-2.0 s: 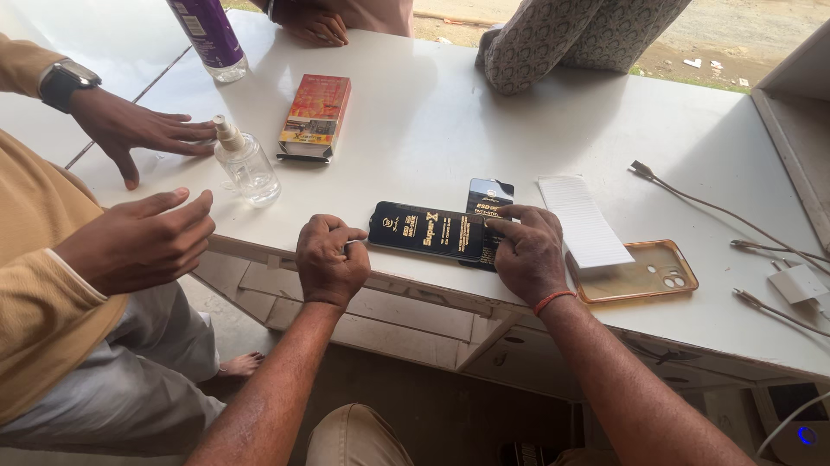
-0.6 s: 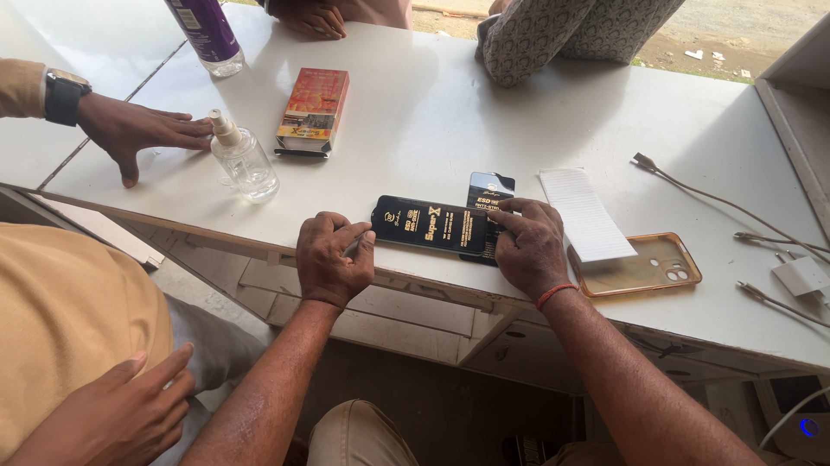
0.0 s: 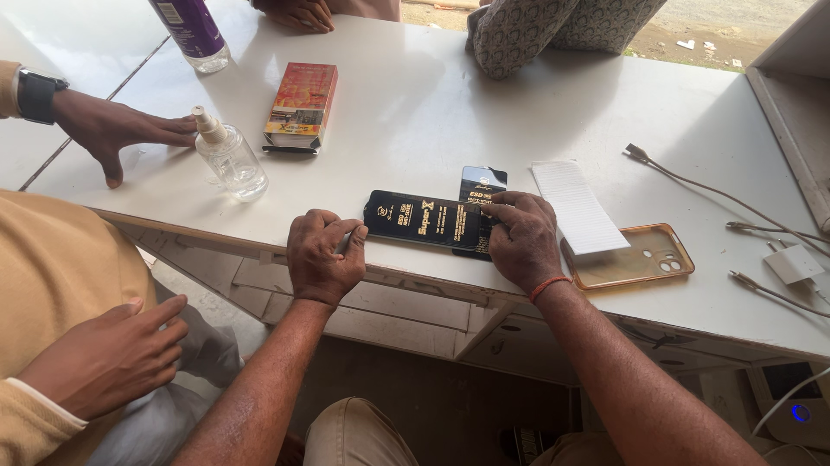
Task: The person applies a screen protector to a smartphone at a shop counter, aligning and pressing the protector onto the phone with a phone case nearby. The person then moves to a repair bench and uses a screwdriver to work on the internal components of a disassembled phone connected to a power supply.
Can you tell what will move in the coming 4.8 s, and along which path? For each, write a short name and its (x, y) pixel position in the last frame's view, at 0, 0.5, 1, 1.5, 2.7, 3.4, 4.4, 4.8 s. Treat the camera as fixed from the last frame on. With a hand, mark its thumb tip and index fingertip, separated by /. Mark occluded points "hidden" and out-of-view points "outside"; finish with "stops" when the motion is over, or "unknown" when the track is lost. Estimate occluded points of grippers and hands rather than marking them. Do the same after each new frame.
black screen protector with gold lettering: (424, 220) (426, 221) (425, 221) (422, 222) (414, 220) (343, 98) (333, 119) (333, 119)
black screen protector with gold lettering: (481, 195) (481, 195) (481, 195) (481, 195) (481, 195) (481, 195) (496, 230) (514, 250)
left hand: (364, 228)/(359, 227) (362, 233)/(356, 225) (359, 239)/(353, 227) (358, 240)/(353, 228) (363, 236)/(351, 211) (364, 240)/(351, 215) (359, 244)/(348, 209) (402, 245)/(372, 192)
right hand: (506, 227)/(484, 213) (489, 234)/(484, 199) (465, 253)/(467, 206) (459, 256)/(468, 201) (448, 272)/(453, 224) (371, 106)/(372, 108) (520, 239)/(477, 214) (541, 265)/(509, 224)

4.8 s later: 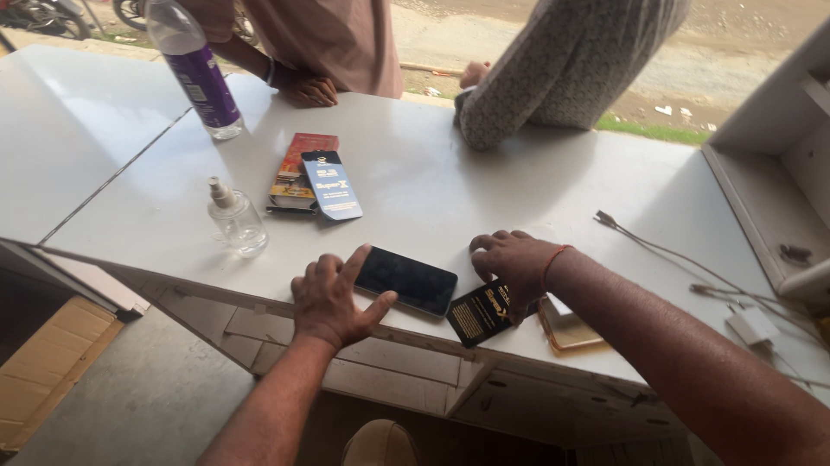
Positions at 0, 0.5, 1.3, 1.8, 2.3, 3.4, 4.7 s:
black screen protector with gold lettering: (490, 309) (498, 311) (460, 270) (444, 253) (437, 259) (415, 274) (413, 276)
left hand: (389, 300)/(363, 250) (418, 294)/(374, 246) (398, 266)/(380, 238) (418, 212)/(414, 209) (389, 228)/(392, 231) (378, 299)/(363, 281) (363, 302)/(361, 295)
right hand: (518, 322)/(488, 283) (477, 365)/(474, 297) (472, 307)/(455, 289) (453, 330)/(461, 277) (451, 314)/(489, 259) (465, 298)/(465, 269) (469, 295)/(471, 283)

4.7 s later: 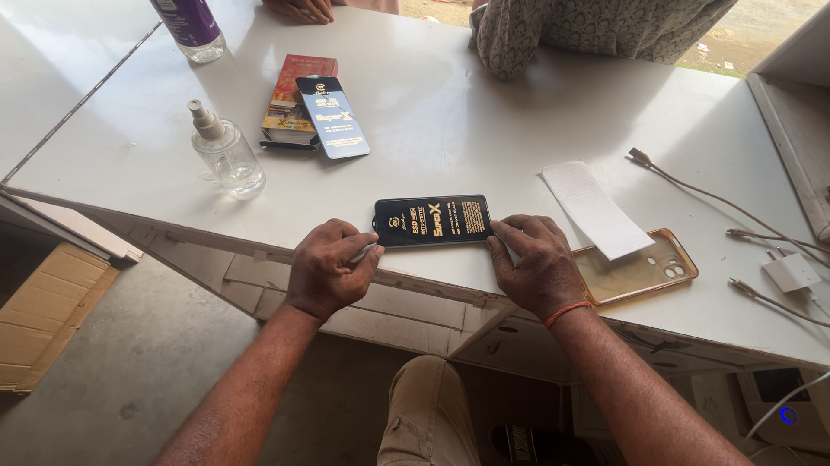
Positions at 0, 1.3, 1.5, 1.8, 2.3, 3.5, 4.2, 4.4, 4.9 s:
left hand: (375, 248)/(374, 240) (376, 247)/(373, 238) (376, 247)/(373, 238) (377, 247)/(374, 239) (378, 246)/(373, 239) (377, 251)/(373, 200) (380, 257)/(367, 196) (380, 254)/(371, 199) (394, 270)/(366, 181)
right hand: (492, 240)/(493, 227) (496, 246)/(498, 229) (497, 246)/(497, 229) (495, 245)/(490, 230) (498, 247)/(499, 212) (488, 249)/(485, 198) (489, 248)/(487, 191) (487, 248)/(484, 195) (490, 258)/(495, 200)

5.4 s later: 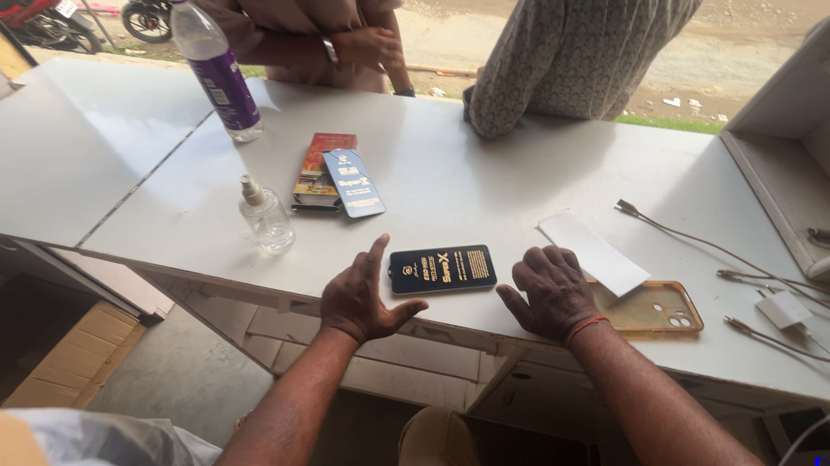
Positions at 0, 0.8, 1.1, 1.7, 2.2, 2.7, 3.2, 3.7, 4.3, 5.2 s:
black smartphone: (442, 271) (442, 271) (442, 271) (442, 271) (442, 271) (442, 271) (442, 271) (443, 270) (467, 262) (467, 264)
black screen protector with gold lettering: (442, 268) (442, 268) (442, 268) (441, 268) (426, 266) (409, 211) (503, 219) (532, 236) (560, 235) (538, 224)
left hand: (427, 307)/(381, 233) (431, 303)/(385, 232) (428, 307)/(381, 236) (398, 270)/(376, 273) (381, 253)/(373, 258) (357, 228)/(353, 228) (411, 205)/(413, 206) (445, 301)/(426, 253) (465, 251)/(454, 255) (462, 260)/(454, 257)
right hand: (503, 289)/(525, 285) (496, 287)/(527, 304) (496, 287)/(526, 306) (498, 285)/(525, 304) (498, 285)/(525, 305) (499, 272)/(508, 260) (542, 234)/(544, 225) (533, 279)/(548, 272) (578, 279)/(586, 272) (576, 246)/(568, 242)

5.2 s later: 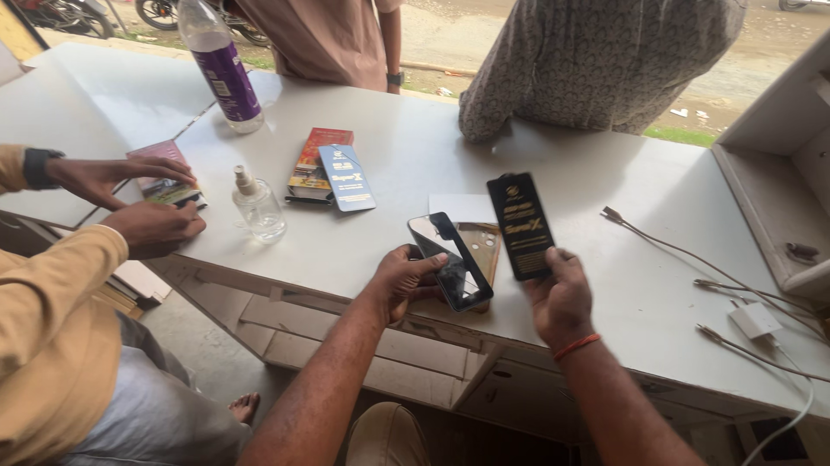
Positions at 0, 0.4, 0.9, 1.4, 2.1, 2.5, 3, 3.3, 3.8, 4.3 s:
black smartphone: (450, 261) (445, 257) (453, 263) (480, 272) stops
black screen protector with gold lettering: (523, 227) (512, 246) (517, 246) (526, 235) (528, 216) (525, 219) (485, 258) (481, 267) stops
left hand: (445, 257)/(439, 254) (443, 259)/(425, 240) (456, 271)/(405, 231) (478, 313)/(414, 244) (433, 274)/(431, 234) (436, 279)/(439, 239) (424, 263)/(427, 244) (426, 265)/(431, 247) (426, 262)/(426, 254) (428, 260)/(428, 257)
right hand: (556, 249)/(550, 245) (546, 274)/(532, 266) (554, 270)/(542, 268) (560, 257)/(549, 255) (561, 235)/(555, 234) (560, 238)/(556, 239) (527, 261)/(526, 253) (517, 264)/(514, 257) (540, 284)/(544, 258) (522, 308)/(532, 271)

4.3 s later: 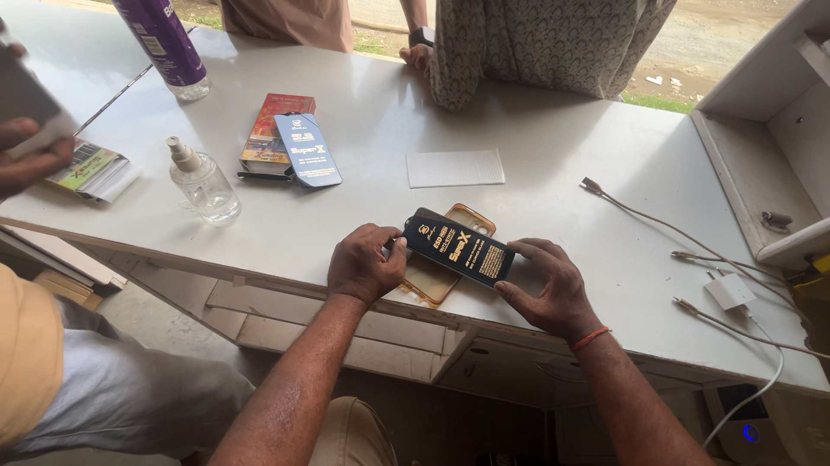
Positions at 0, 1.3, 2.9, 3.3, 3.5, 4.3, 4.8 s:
black screen protector with gold lettering: (458, 246) (468, 234) (478, 205) stops
black screen protector with gold lettering: hidden hidden (333, 96) (375, 142) (381, 151) (448, 239) (456, 251)
left hand: (399, 240)/(399, 236) (406, 244)/(399, 233) (363, 152)/(394, 145) (399, 179)/(443, 186) (412, 186)/(453, 196) (403, 239)/(398, 237) (402, 236)/(398, 238)
right hand: (499, 288)/(509, 249) (499, 263)/(499, 244) (473, 189)/(469, 174) (438, 160)/(428, 158) (455, 142)/(452, 139) (421, 224)/(419, 206) (505, 247)/(506, 227)

